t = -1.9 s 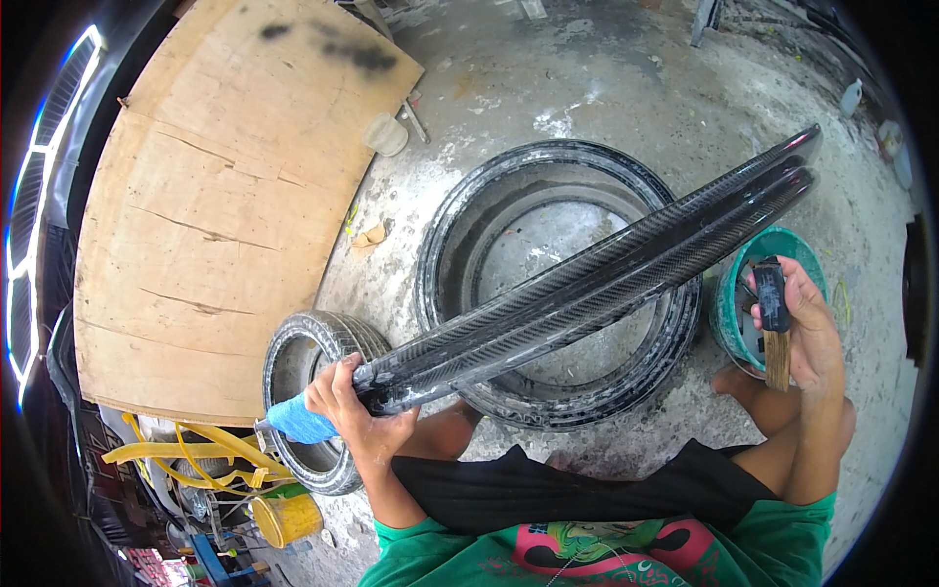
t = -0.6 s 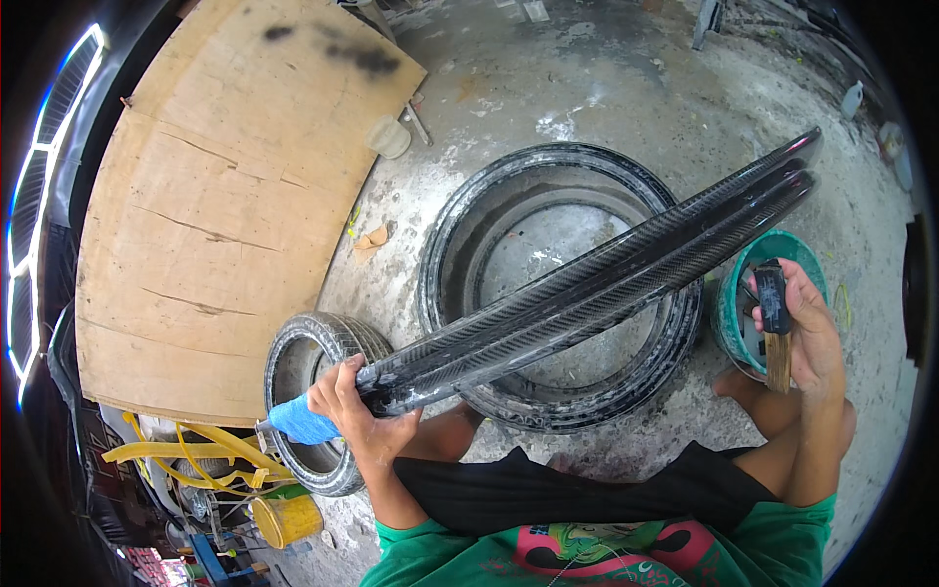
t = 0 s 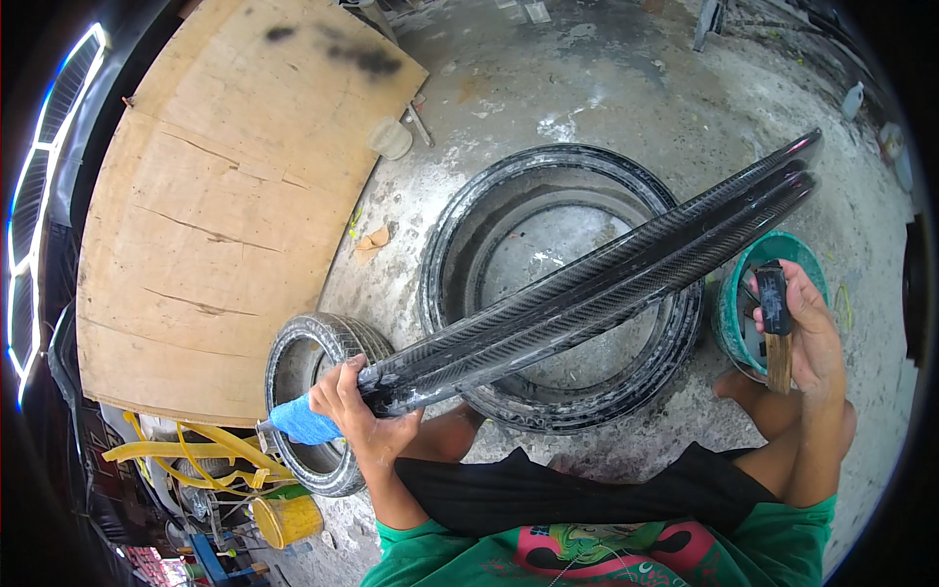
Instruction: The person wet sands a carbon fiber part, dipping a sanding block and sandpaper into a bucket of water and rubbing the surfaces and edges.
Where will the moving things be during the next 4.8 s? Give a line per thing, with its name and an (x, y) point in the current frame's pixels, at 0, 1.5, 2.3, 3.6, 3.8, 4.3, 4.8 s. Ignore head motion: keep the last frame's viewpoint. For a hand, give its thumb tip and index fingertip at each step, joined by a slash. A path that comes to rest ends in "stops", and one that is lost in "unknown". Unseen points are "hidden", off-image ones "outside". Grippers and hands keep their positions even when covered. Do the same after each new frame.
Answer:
long carbon fiber part: (581, 295) (579, 296) (580, 296) (620, 280) (608, 287) (626, 280) (624, 284)
black sandpaper with yellow backing: (773, 298) (772, 298) (772, 299) (817, 136) (746, 172) hidden hidden
left hand: (426, 396)/(358, 356) (429, 395)/(356, 359) (431, 397)/(358, 358) (426, 400)/(350, 359) (405, 402)/(333, 370) (419, 402)/(344, 363) (419, 392)/(361, 355)
right hand: (793, 274)/(772, 265) (794, 273)/(772, 265) (794, 273)/(772, 265) (810, 156)/(806, 145) (747, 210)/(744, 182) (795, 157)/(792, 135) (807, 156)/(805, 152)

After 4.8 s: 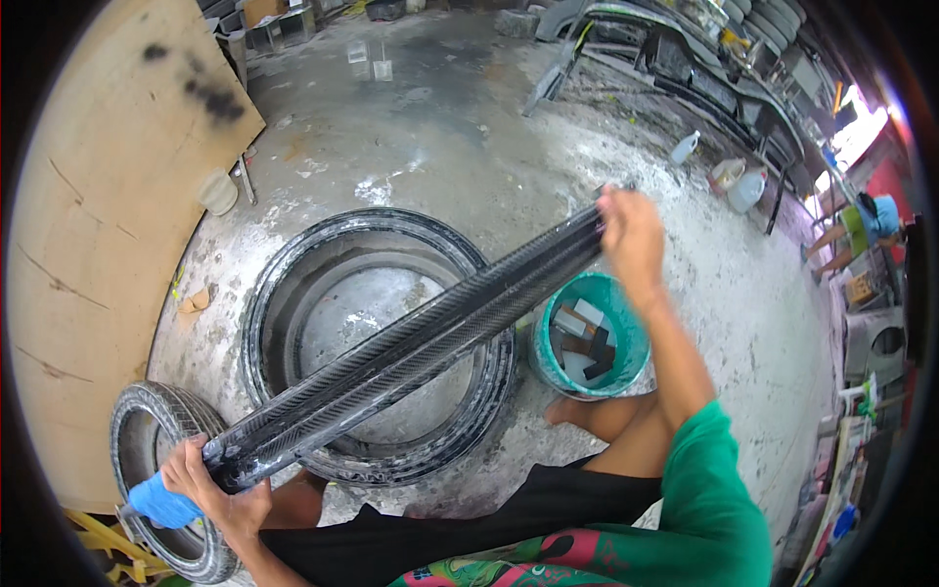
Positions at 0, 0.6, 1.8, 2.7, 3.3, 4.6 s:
long carbon fiber part: (425, 340) (370, 384) (388, 396) (396, 379) (413, 369) (399, 364)
left hand: (254, 467)/(194, 435) (253, 485)/(195, 456) (270, 493)/(215, 466) (268, 495)/(209, 462) (263, 482)/(202, 449) (258, 481)/(200, 449)
right hand: (605, 203)/(604, 200) (448, 319)/(439, 286) (596, 218)/(596, 204) (609, 204)/(611, 198) (594, 212)/(596, 202) (602, 195)/(602, 189)

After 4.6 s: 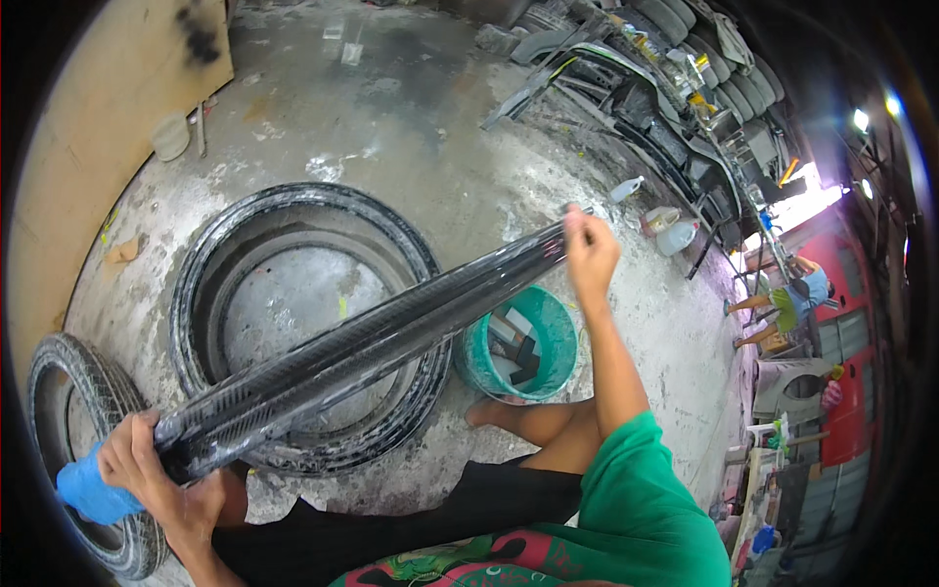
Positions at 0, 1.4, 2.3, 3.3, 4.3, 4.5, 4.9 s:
long carbon fiber part: (374, 340) (256, 400) (318, 333) (197, 436) (421, 352) stops
blue cloth: (92, 489) (103, 496) (97, 496) hidden (174, 520) stops
wooden sanding block: hidden hidden (504, 279) (501, 296) (475, 362) (480, 376) (489, 400)
black sandpaper with yellow backing: hidden (339, 305) (524, 267) (513, 300) (430, 339) (488, 383) (486, 411)
left hand: (203, 456)/(145, 409) (218, 464)/(159, 394) (231, 448)/(161, 356) (485, 408)/(475, 342) (458, 348)/(431, 319) (493, 401)/(473, 342) (502, 430)/(494, 380)
right hand: (573, 222)/(572, 217) (340, 365)/(317, 326) (573, 283)/(545, 264) (567, 320)/(514, 315) (531, 388)/(506, 313) (517, 435)/(478, 375) (559, 428)/(529, 336)

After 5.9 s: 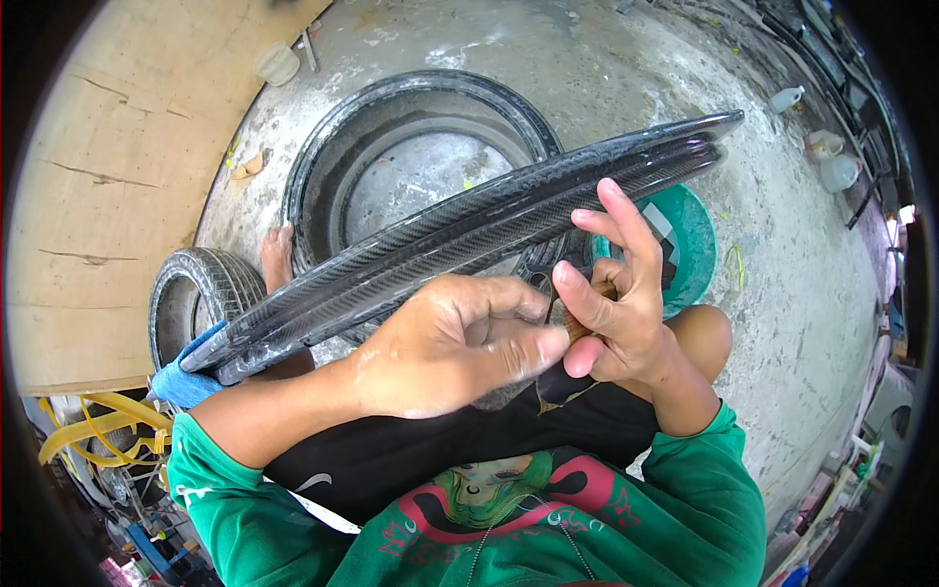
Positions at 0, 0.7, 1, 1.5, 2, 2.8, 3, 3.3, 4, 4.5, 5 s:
long carbon fiber part: (455, 239) (455, 239) (455, 239) (450, 242) (413, 184) (284, 277) (278, 269) (293, 279) (314, 279) (318, 267) (331, 261)
blue cloth: (182, 382) (182, 382) (182, 382) (197, 344) (175, 363) (142, 384) (134, 372) (139, 373) (151, 369) (154, 363) (180, 332)
wooden sanding block: (584, 308) (554, 316) (524, 308) (626, 226) (702, 159) (447, 153) (623, 108) (607, 119) (425, 204) (494, 168) (581, 120)
black sandpaper with yellow backing: (546, 360) (533, 365) (532, 355) (732, 188) (709, 154) (464, 163) (637, 113) (622, 123) (435, 231) (523, 179) (611, 143)
left hand: (556, 339)/(551, 350) (515, 345)/(547, 292) (513, 331)/(544, 280) (261, 377)/(177, 285) (219, 321)/(192, 307) (233, 312)/(190, 326) (233, 301)/(185, 313) (234, 316)/(186, 328) (232, 329)/(193, 326) (228, 319)/(188, 317) (224, 313)/(186, 307)
right hand: (570, 383)/(543, 277) (552, 422)/(562, 246) (558, 332)/(542, 295) (733, 190)/(728, 162) (647, 261)/(649, 258) (380, 190)/(287, 201) (470, 163)/(386, 138) (473, 159)/(376, 148) (338, 266)/(289, 232) (375, 219)/(324, 203) (414, 193)/(381, 165)

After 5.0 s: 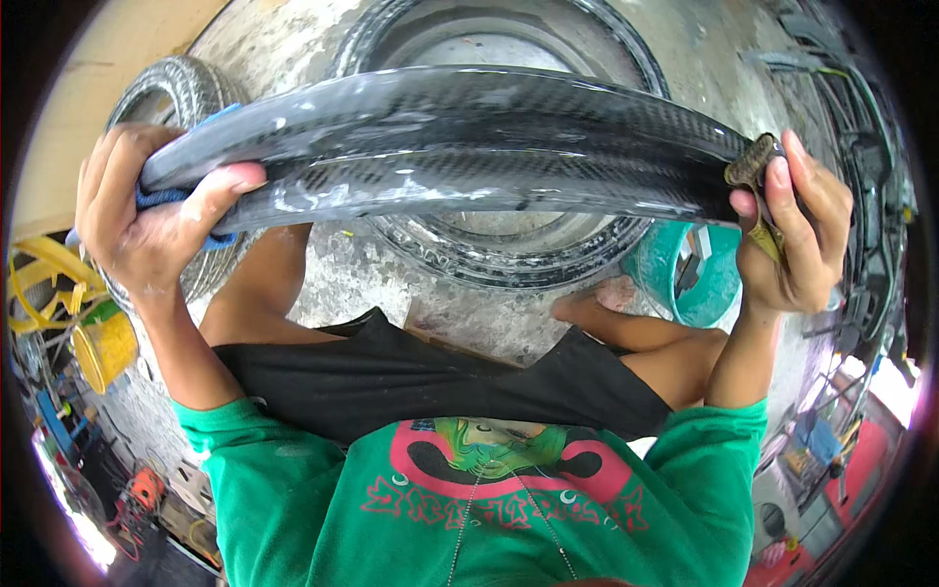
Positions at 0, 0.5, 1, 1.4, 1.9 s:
long carbon fiber part: (455, 144) (445, 138) (415, 142) (432, 143) (460, 167)
blue cloth: (154, 198) (82, 250) (89, 283) (92, 280) (187, 220)
wooden sanding block: (753, 164) (788, 178) (754, 152) (815, 224) (794, 224)
black sandpaper with yellow backing: (760, 198) (793, 201) (763, 183) (817, 238) (795, 240)
left hand: (245, 169)/(171, 143) (270, 161)/(183, 143) (260, 176)/(181, 154) (254, 193)/(178, 156) (255, 201)/(175, 170)
right hand: (713, 174)/(749, 145) (743, 169)/(766, 145) (689, 154)/(709, 122) (762, 192)/(789, 175) (735, 192)/(760, 169)

